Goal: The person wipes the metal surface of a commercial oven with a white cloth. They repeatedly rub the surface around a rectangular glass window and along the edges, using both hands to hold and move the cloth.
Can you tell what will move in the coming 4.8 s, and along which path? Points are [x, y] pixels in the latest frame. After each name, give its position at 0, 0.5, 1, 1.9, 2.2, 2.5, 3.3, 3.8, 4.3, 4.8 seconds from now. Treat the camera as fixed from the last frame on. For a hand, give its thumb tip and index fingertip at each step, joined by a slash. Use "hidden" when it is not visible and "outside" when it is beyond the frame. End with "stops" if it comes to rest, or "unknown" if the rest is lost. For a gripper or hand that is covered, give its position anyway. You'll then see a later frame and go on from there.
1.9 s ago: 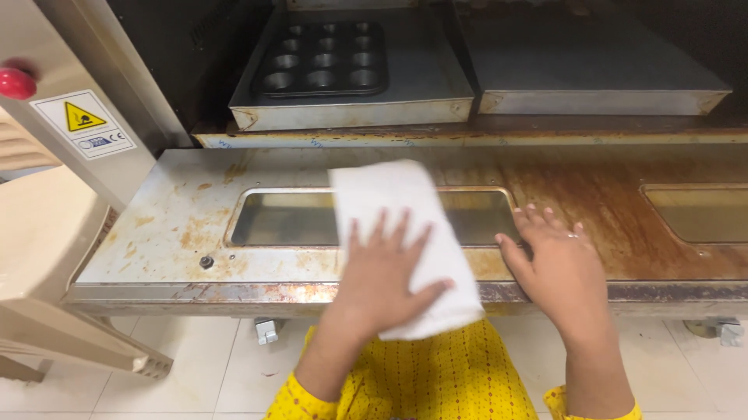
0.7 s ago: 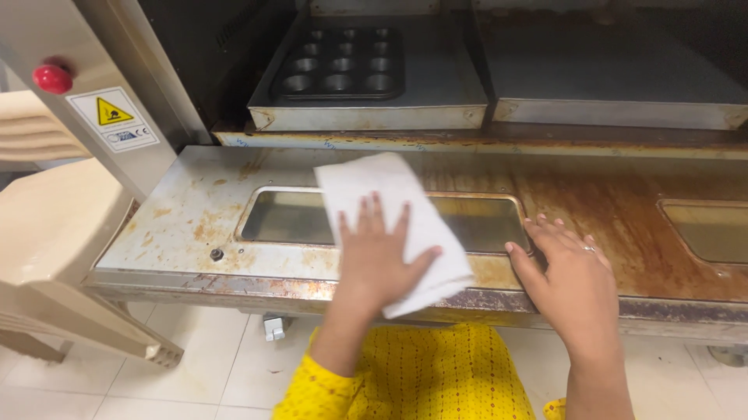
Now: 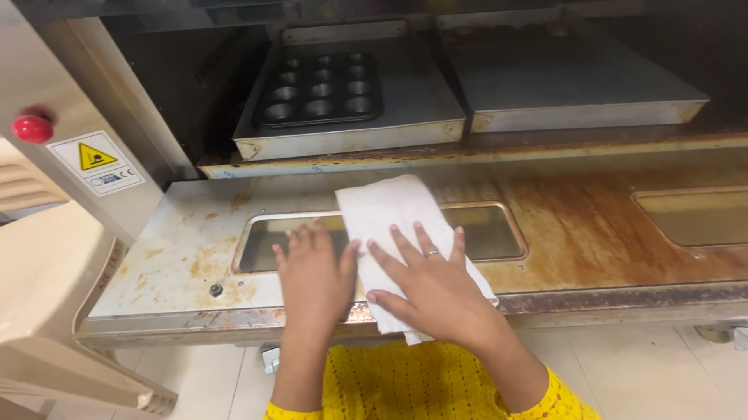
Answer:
white cloth: [409, 254] [568, 227] [539, 242] [621, 233] [542, 250] [472, 247] [668, 214] [427, 248] [397, 260] [355, 234]
left hand: [356, 241]/[317, 217] [371, 250]/[334, 222] [374, 252]/[336, 225] [372, 249]/[336, 223] [373, 250]/[337, 223] [374, 250]/[337, 224] [374, 251]/[336, 225] [380, 251]/[317, 201] [425, 263]/[378, 211] [391, 250]/[365, 204]
right hand: [375, 294]/[376, 238] [528, 240]/[549, 210] [498, 262]/[519, 221] [599, 253]/[613, 225] [506, 277]/[531, 238] [457, 286]/[452, 233] [627, 226]/[654, 200] [395, 267]/[410, 228] [502, 242]/[522, 213] [496, 251]/[517, 219]

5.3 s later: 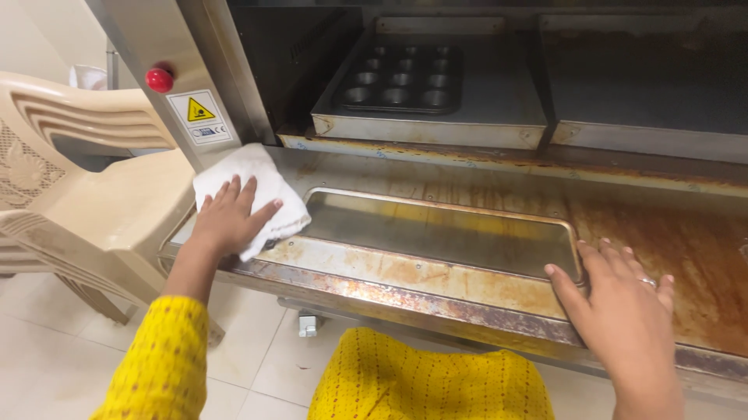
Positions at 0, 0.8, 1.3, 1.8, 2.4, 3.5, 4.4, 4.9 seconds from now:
white cloth: [251, 201] [246, 215] [253, 249] [451, 269] [470, 271] [685, 290] [519, 266] [688, 301]
left hand: [278, 205]/[252, 178] [260, 212]/[231, 185] [289, 265]/[254, 228] [496, 302]/[461, 243] [375, 231]/[350, 200] [380, 237]/[358, 207] stops
right hand: [552, 270]/[587, 243] [556, 271]/[587, 244] [558, 273]/[591, 247] [567, 269]/[590, 246] [421, 289]/[441, 243] [631, 279]/[685, 254] [507, 277]/[507, 245] [638, 299]/[682, 267]

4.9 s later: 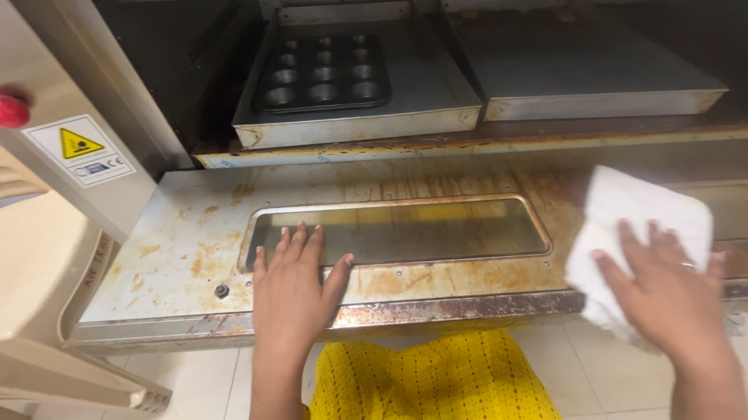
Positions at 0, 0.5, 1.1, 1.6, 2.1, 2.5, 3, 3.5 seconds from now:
white cloth: [640, 251] [456, 245] [664, 187] [610, 238] [426, 275] [566, 258] [552, 254] [435, 281]
right hand: [600, 258]/[626, 220] [443, 262]/[422, 221] [631, 191]/[642, 162] [571, 242]/[592, 206] [406, 301]/[413, 252] [557, 269]/[564, 242] [526, 277]/[544, 239] [473, 267]/[480, 212]

